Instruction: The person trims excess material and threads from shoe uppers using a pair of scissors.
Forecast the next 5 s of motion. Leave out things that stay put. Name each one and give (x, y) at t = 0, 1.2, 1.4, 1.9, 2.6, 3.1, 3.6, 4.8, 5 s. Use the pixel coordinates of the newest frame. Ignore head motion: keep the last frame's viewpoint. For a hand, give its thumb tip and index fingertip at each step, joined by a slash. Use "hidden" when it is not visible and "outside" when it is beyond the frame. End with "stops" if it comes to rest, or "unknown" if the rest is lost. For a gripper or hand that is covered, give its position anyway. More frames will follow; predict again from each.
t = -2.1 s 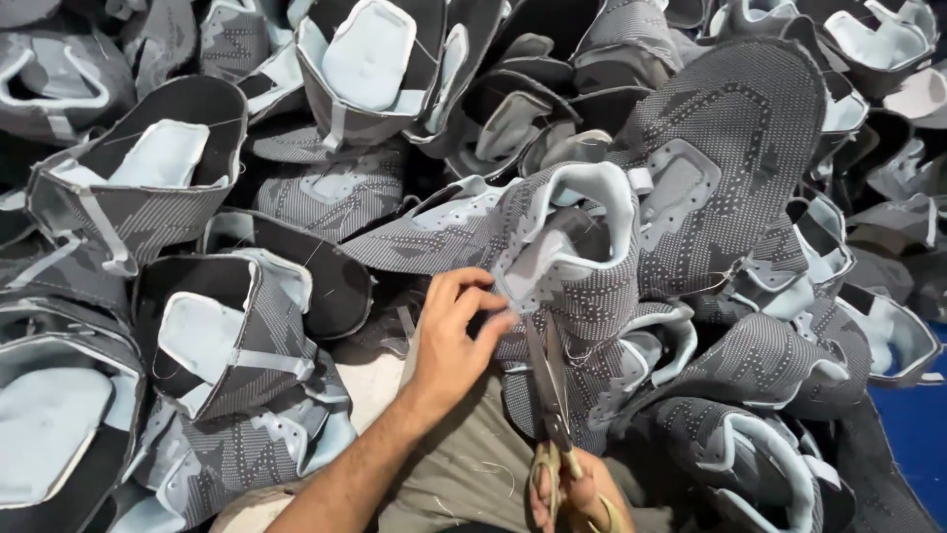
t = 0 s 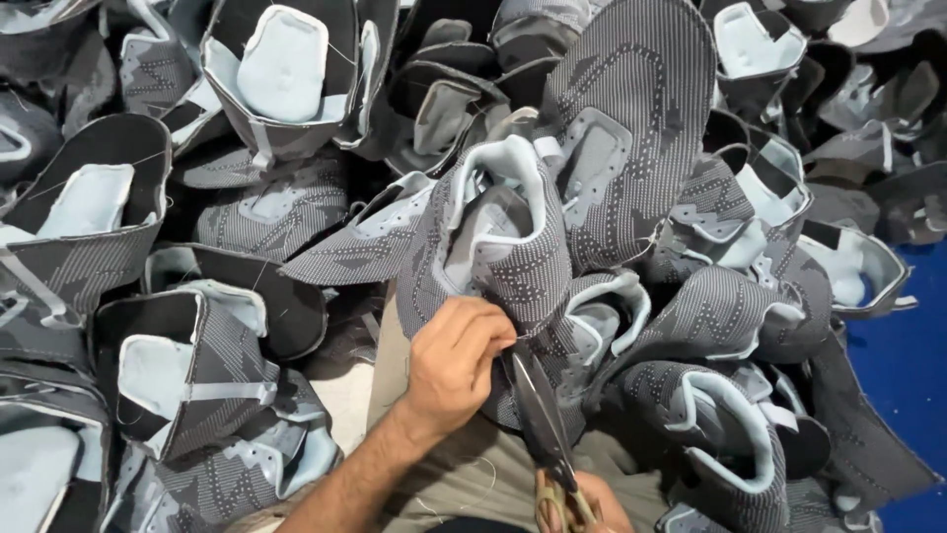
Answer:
large scissors with yellowish handles: (556, 459) (583, 383) (567, 413) (572, 428) (530, 378) (544, 421) (525, 399) (505, 363) (538, 397)
gray knit shoe upper with pale blue lining: (488, 252) (493, 269) (500, 285) (505, 236) (484, 253) (510, 241) (502, 245) stops
left hand: (505, 337)/(503, 328) (456, 280)/(413, 230) (474, 300)/(418, 238) (490, 331)/(523, 289) (474, 355)/(498, 312) (459, 308)/(450, 274) (452, 274)/(444, 275) (423, 271)/(424, 270) (416, 272)/(406, 243)
right hand: (599, 526)/(546, 512) (586, 446)/(561, 436) (568, 470)/(551, 463) (551, 486)/(550, 476) (517, 430)/(524, 421) (577, 482)/(538, 479) (564, 439)/(526, 469) (541, 391)/(521, 434) (571, 448)/(539, 465)

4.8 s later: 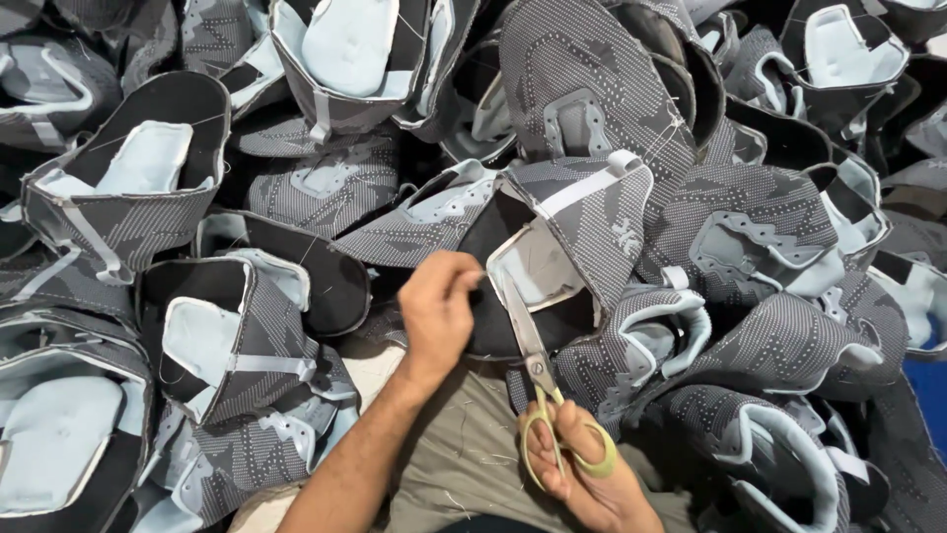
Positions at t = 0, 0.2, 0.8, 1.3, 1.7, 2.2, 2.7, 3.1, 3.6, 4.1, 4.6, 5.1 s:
large scissors with yellowish handles: (540, 373) (570, 412) (572, 396) (573, 392) (590, 393) (577, 373) (584, 358) (577, 361) (576, 379) (584, 419) (604, 399) (632, 360)
gray knit shoe upper with pale blue lining: (550, 255) (550, 255) (554, 252) (546, 252) (548, 257) (540, 252) (537, 254) (540, 255) (543, 253) (548, 255) (544, 265) (568, 241)
left hand: (467, 269)/(469, 269) (465, 271)/(460, 241) (532, 253)/(527, 250) (527, 259)/(518, 242) (545, 262)/(546, 248) (541, 257)/(528, 251) (542, 260)/(529, 256) (536, 269)/(527, 259) (533, 262)/(524, 255) (496, 269)/(483, 232) (549, 339)/(533, 315) (494, 258)/(479, 254)
right hand: (576, 407)/(549, 447) (602, 469)/(563, 480) (602, 448)/(561, 460) (579, 437)/(562, 451) (581, 440)/(571, 452) (602, 432)/(564, 439) (579, 403)/(578, 423) (601, 405)/(574, 419) (605, 428)/(572, 441) (583, 474)/(573, 478) (591, 452)/(582, 450) (630, 413)/(601, 418)

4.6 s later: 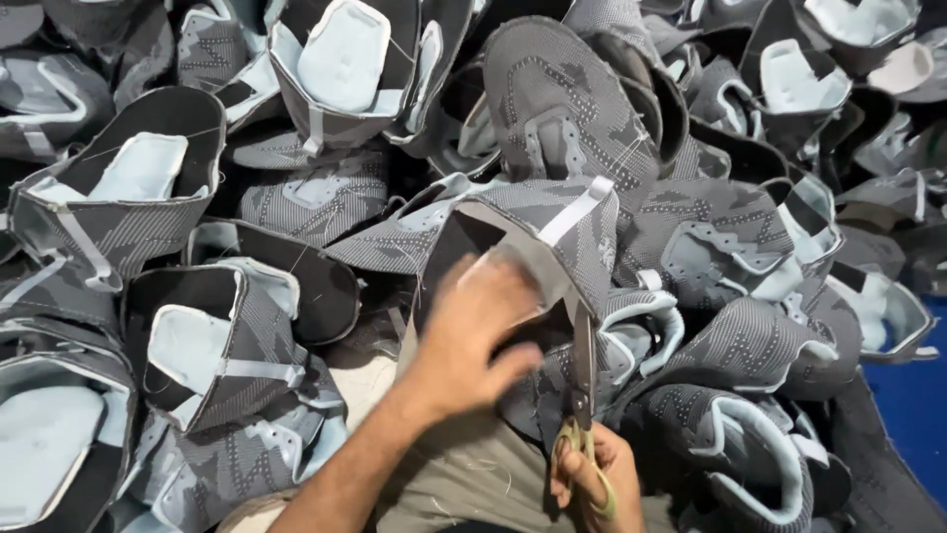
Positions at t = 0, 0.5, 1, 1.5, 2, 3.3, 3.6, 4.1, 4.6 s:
large scissors with yellowish handles: (580, 406) (604, 365) (547, 412) (522, 447) (522, 435) (526, 422) (530, 416) (518, 439) (534, 427)
gray knit shoe upper with pale blue lining: (521, 274) (542, 251) (519, 243) (501, 244) stops
left hand: (526, 345)/(511, 322) (474, 268)/(459, 265) (445, 361)/(446, 289) (459, 326)/(455, 318) (459, 322)/(451, 302) (464, 320)/(453, 311) (467, 320)/(455, 312) (452, 321)/(447, 312) (411, 311)/(407, 306)
right hand: (569, 458)/(560, 457) (604, 415)/(577, 423) (545, 459)/(531, 457) (567, 497)/(518, 498) (558, 495)/(528, 508) (570, 458)/(529, 485) (563, 453)/(545, 488) (565, 489)/(534, 507) (540, 482)/(537, 489)

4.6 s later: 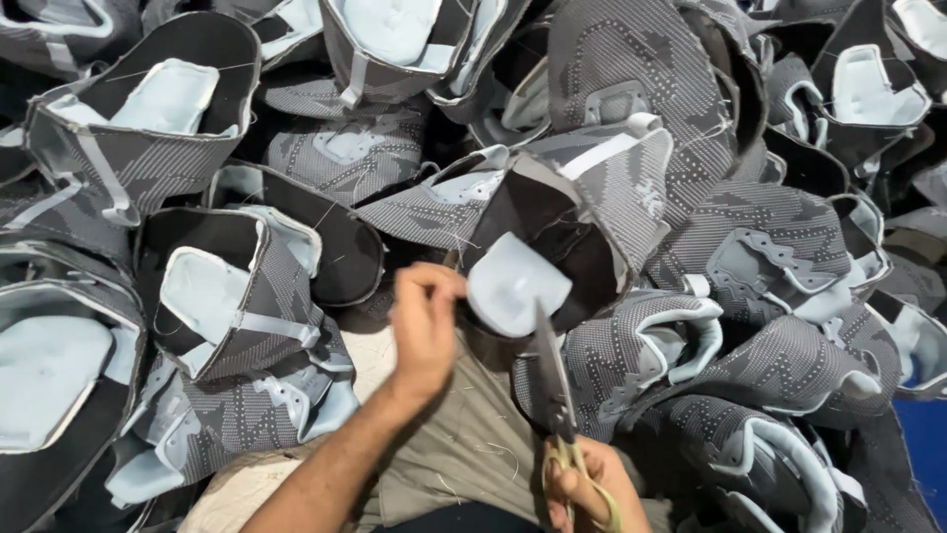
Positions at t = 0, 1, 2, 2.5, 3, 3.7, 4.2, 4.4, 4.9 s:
large scissors with yellowish handles: (561, 420) (562, 419) (596, 433) (566, 446) (555, 408) (575, 380) (570, 383) (575, 384) (588, 386)
gray knit shoe upper with pale blue lining: (562, 230) (562, 230) (555, 235) (525, 266) (521, 278) (500, 305) hidden hidden hidden
gray knit shoe upper with pale blue lining: (639, 81) (639, 81) (639, 81) (639, 81) (639, 81) (639, 81) (639, 81) (655, 132) (645, 333)
left hand: (455, 287)/(452, 281) (436, 281)/(449, 246) (571, 323)/(563, 263) (450, 282)/(442, 246) (437, 317)/(424, 296) (481, 320)/(483, 277) (643, 138)/(744, 24) (661, 129)/(719, 79) (607, 307)/(614, 241)
right hand: (563, 478)/(556, 483) (557, 474)/(545, 486) (581, 490)/(563, 490) (539, 496)/(540, 489) (537, 446)/(531, 458) (547, 418)/(588, 412) (536, 412)/(540, 417) unknown

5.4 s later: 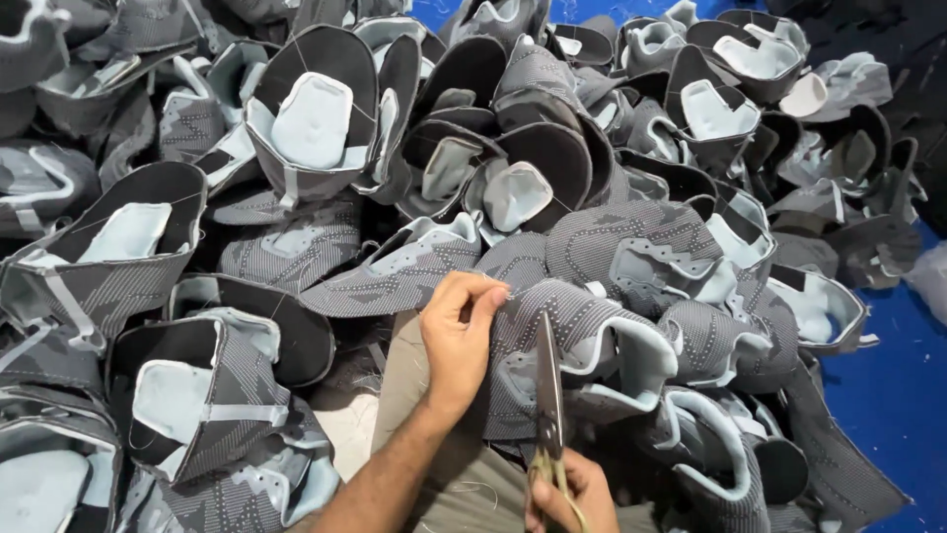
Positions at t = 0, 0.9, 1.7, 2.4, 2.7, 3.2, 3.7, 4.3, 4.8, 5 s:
large scissors with yellowish handles: (549, 429) (591, 473) (521, 439) (504, 423) (520, 419) (516, 420) (520, 397) (512, 371) (502, 376) (519, 410)
gray knit shoe upper with pale blue lining: (570, 355) (523, 231) (474, 297) stops
left hand: (507, 293)/(505, 287) (457, 325)/(451, 298) (453, 348)/(446, 313) (396, 296)/(400, 303) (420, 299)/(415, 270) (495, 298)/(483, 275) (483, 287)/(469, 277) (477, 285)/(464, 280) (452, 283)/(448, 285) (350, 275)/(334, 267)
right hand: (541, 489)/(536, 484) (550, 518)/(549, 495) (548, 489)/(513, 503) (555, 451)/(514, 495) (551, 461)/(517, 487) (532, 454)/(513, 488) (545, 428)/(516, 462) (526, 403)/(515, 436) (525, 405)/(510, 443) (532, 444)/(519, 474)

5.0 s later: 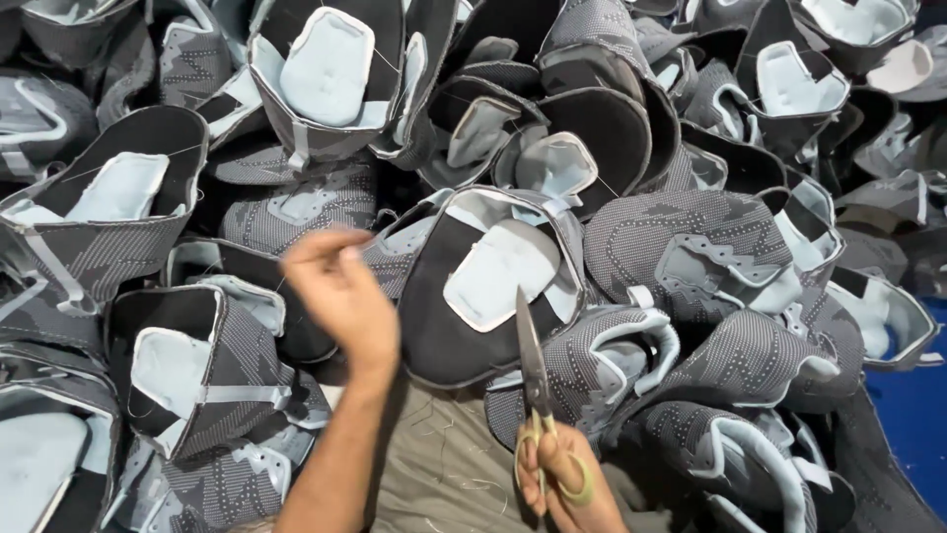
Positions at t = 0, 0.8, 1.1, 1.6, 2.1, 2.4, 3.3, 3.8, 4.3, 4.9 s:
large scissors with yellowish handles: (537, 397) (549, 438) (511, 447) (514, 445) (515, 454) (513, 451) (496, 449) (511, 453) (515, 446) (556, 465)
left hand: (363, 246)/(346, 238) (434, 355)/(454, 332) (452, 373)/(447, 331) (458, 363)/(434, 342) (441, 354)/(434, 347) (438, 355)/(430, 347) (430, 359)/(422, 352) (412, 335)/(402, 312) (419, 336)/(414, 319) (481, 209)/(471, 173)
right hand: (550, 434)/(532, 461) (549, 496)/(534, 497) (524, 502)/(516, 508) (537, 493)/(519, 503) (551, 505)/(524, 517) (548, 484)/(527, 515) (524, 497)/(516, 518) (518, 513)/(509, 516) (552, 493)/(518, 511) (591, 520)/(532, 510)

